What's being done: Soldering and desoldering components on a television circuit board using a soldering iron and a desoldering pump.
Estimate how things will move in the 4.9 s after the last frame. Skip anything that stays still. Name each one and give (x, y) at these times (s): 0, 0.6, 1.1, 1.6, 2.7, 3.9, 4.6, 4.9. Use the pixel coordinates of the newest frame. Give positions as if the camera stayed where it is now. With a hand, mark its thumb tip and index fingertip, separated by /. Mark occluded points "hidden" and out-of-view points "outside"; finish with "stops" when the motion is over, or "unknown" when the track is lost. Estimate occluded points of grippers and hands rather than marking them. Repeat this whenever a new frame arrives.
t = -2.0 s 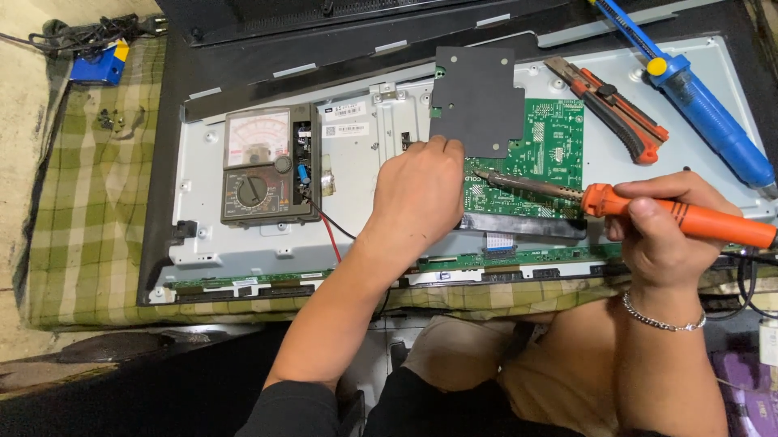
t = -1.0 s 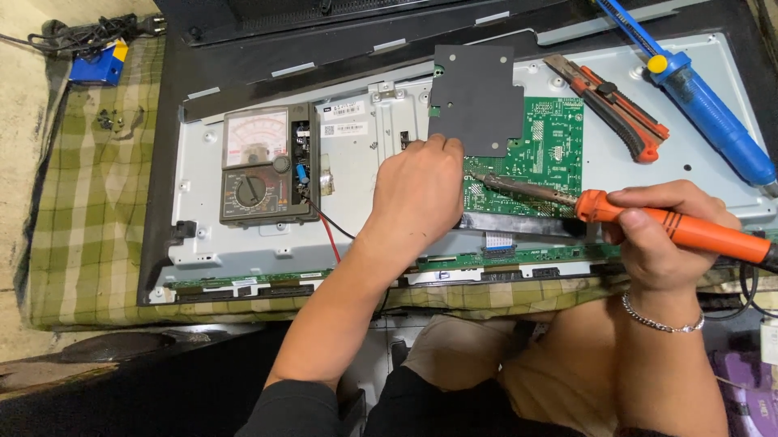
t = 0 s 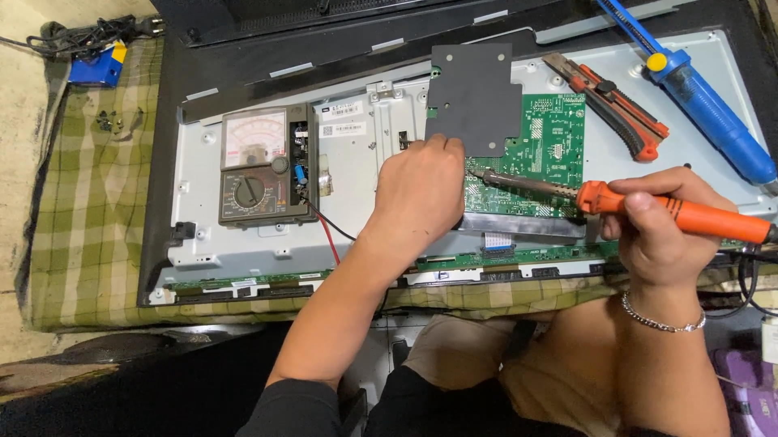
orange soldering iron: (614, 202) (609, 210) (610, 215) (599, 231) (591, 235) (589, 233) (586, 234) (579, 232)
left hand: (434, 179)/(449, 170) (437, 179)/(451, 170) (406, 139)/(401, 145) (409, 192)/(391, 163) (438, 230)/(416, 191) stops
right hand: (633, 194)/(623, 187) (625, 199)/(617, 196) (623, 206)/(616, 202) (612, 230)/(611, 216) (602, 236)/(603, 220) (602, 235)/(601, 218) (597, 236)/(598, 221) (587, 235)/(589, 219)

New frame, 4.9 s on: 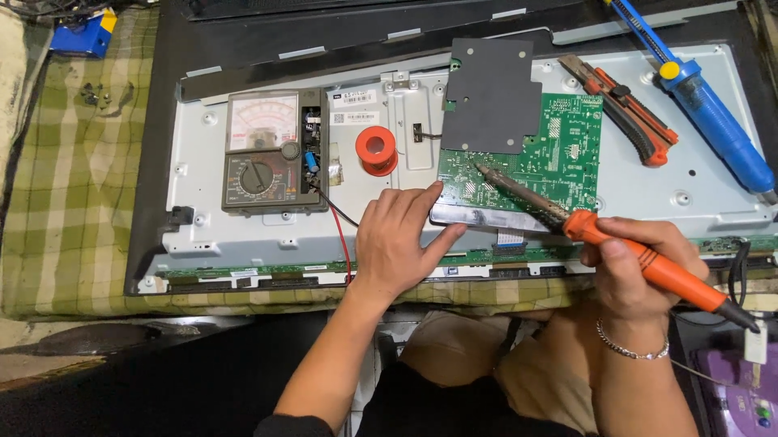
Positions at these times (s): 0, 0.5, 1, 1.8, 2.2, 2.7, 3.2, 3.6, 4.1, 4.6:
right hand: (611, 238)/(610, 223) (603, 238)/(605, 223) (599, 239)/(601, 223) (599, 231)/(601, 216) (601, 235)/(601, 220) (608, 237)/(608, 222) (626, 239)/(622, 222) stops

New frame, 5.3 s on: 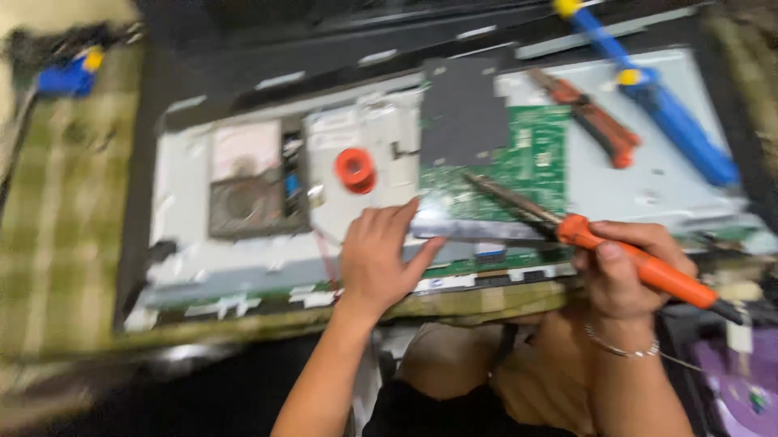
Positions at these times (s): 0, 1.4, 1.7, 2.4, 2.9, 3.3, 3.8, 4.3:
orange soldering iron: (593, 238) (678, 281) outside (500, 431) (649, 190) (611, 188) (595, 196) (581, 215)
blue and yellow desoldering pump: (647, 90) (486, 216) (413, 279) (460, 398) (442, 279) (288, 99) (312, 130) (320, 141)
left hand: (442, 238)/(418, 203) (581, 290)/(580, 249) (532, 353)/(519, 336) (488, 422)/(481, 402) (470, 340)/(456, 303) (249, 110)/(290, 49) (298, 154)/(314, 92) (305, 178)/(317, 120)
right hand: (610, 239)/(604, 226) (594, 310)/(652, 280) outside outside (699, 227)/(658, 177) (635, 185)/(611, 178) (617, 189)/(595, 182) (596, 213)/(581, 204)

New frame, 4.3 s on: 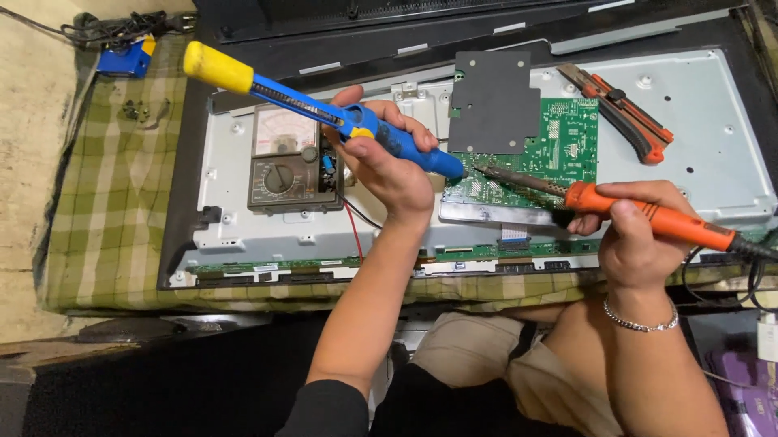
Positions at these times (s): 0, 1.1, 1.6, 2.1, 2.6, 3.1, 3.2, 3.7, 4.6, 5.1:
orange soldering iron: (603, 203) (597, 214) (599, 216) (598, 217) (599, 217) (678, 229) (671, 231) (546, 333) (683, 201) (640, 225)
blue and yellow desoldering pump: (355, 124) (345, 107) (365, 101) (372, 108) (380, 95) (276, 233) (430, 289) (465, 375) (290, 197) (309, 143)
left hand: (349, 144)/(360, 96) (339, 126)/(360, 80) (354, 118)/(378, 74) (373, 126)/(382, 79) (379, 103)/(392, 82) (319, 284)/(359, 207) (452, 356)/(450, 296) (465, 399)/(470, 356) (241, 205)/(326, 176) (243, 138)/(311, 108)
right hand: (619, 200)/(604, 193) (613, 208)/(606, 200) (615, 209)/(607, 201) (615, 209)/(605, 203) (614, 212)/(605, 205) (734, 245)/(696, 216) (723, 265)/(683, 218) (563, 390)/(528, 350) (730, 241)/(689, 189) (668, 255)/(649, 211)

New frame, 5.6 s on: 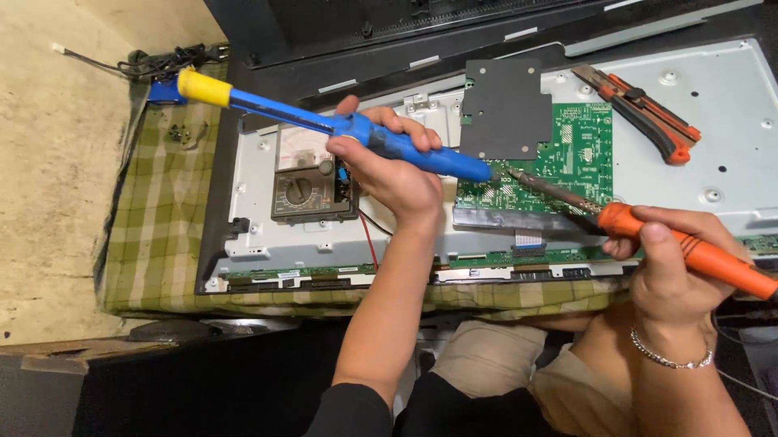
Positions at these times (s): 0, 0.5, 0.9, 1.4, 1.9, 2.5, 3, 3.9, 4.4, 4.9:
orange soldering iron: (636, 227) (626, 230) (615, 239) (599, 250) (608, 244) (611, 243) (685, 248) (589, 280) (677, 218) (632, 234)
blue and yellow desoldering pump: (349, 131) (358, 140) (361, 140) (368, 141) (364, 141) (370, 137) (335, 195) (536, 364) (509, 216) (386, 127)
left hand: (329, 145)/(355, 99) (348, 154)/(367, 113) (360, 158)/(376, 117) (366, 158)/(380, 118) (357, 160)/(375, 114) (364, 150)/(386, 116) (328, 227)/(366, 166) (548, 377)/(544, 348) (516, 270)/(508, 223) (386, 158)/(379, 88)
right hand: (652, 219)/(642, 209) (642, 224)/(634, 218) (622, 236)/(622, 227) (598, 251)/(606, 239) (617, 241)/(617, 231) (620, 241)/(619, 231) (713, 254)/(692, 238) (591, 330)/(565, 290) (704, 231)/(690, 200) (660, 234)/(637, 217)

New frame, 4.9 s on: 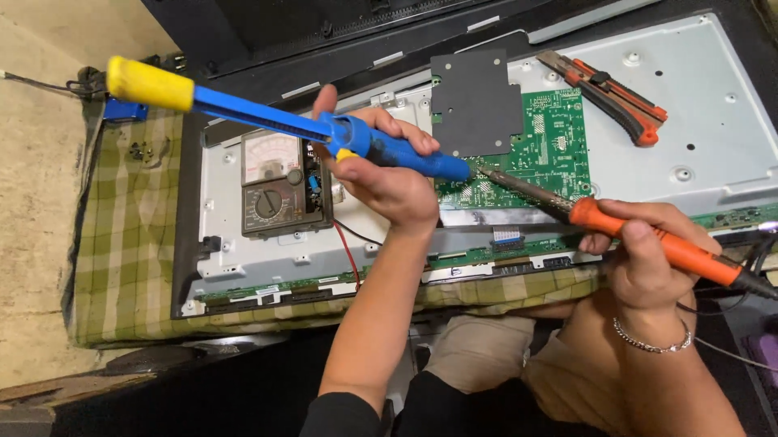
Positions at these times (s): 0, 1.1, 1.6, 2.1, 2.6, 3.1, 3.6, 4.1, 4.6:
orange soldering iron: (607, 222) (616, 197) (615, 202) (615, 209) (616, 205) (616, 203) (614, 204) (623, 209) (653, 239)
blue and yellow desoldering pump: (342, 135) (343, 145) (341, 148) (344, 152) (334, 152) (337, 142) (343, 130) (335, 146) (508, 357)
left hand: (341, 169)/(332, 93) (353, 173)/(341, 111) (354, 178)/(343, 116) (357, 185)/(345, 119) (340, 183)/(339, 116) (337, 174)/(339, 106) (347, 157)/(352, 99) (341, 176)/(343, 117) (507, 385)/(509, 336)
right hand: (633, 220)/(610, 204) (645, 182)/(619, 181) (634, 193)/(616, 186) (634, 198)/(617, 189) (632, 195)/(616, 187) (632, 197)/(618, 187) (632, 200)/(616, 189) (645, 203)/(627, 192) (722, 274)/(668, 223)

